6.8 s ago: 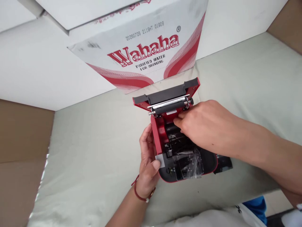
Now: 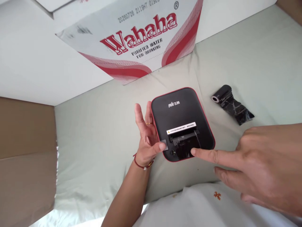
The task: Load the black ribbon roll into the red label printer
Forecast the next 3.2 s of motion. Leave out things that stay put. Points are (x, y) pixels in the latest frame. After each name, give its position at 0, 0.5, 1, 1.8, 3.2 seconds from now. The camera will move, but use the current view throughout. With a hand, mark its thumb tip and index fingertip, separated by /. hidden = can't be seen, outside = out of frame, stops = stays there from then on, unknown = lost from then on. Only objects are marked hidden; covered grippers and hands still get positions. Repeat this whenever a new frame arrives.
black ribbon roll: (224, 96) (224, 96) (224, 96) hidden (179, 120)
black ribbon roll: (185, 144) (180, 126) (177, 116) (218, 86) (203, 94)
left hand: (165, 146)/(136, 105) (165, 146)/(142, 104) (161, 142)/(151, 106) stops

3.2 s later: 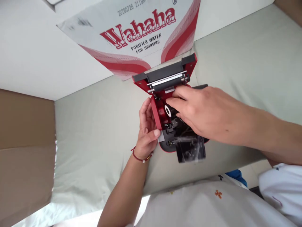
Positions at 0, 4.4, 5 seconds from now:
black ribbon roll: (176, 112) (234, 101) (226, 123)
right hand: (179, 108)/(166, 106) (237, 100)/(238, 96) (202, 91)/(194, 85)

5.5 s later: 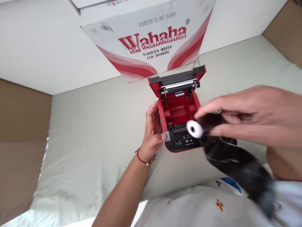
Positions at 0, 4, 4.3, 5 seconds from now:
black ribbon roll: (207, 126) (185, 139) (185, 139) (179, 111)
left hand: (166, 137)/(156, 103) (165, 135)/(144, 102) (164, 135)/(151, 104) (164, 135)/(155, 105)

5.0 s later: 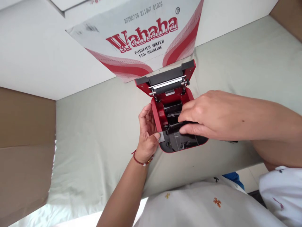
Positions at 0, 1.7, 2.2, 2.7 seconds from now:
black ribbon roll: (174, 110) (206, 88) stops

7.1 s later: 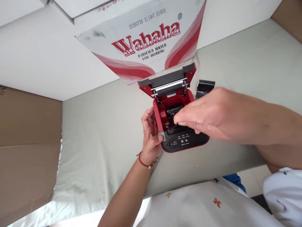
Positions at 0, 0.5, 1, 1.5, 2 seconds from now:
black ribbon roll: (205, 88) (205, 88) (208, 89) (209, 95) (186, 123)
left hand: (163, 137)/(153, 109) (160, 135)/(152, 109) (156, 127)/(152, 110) stops

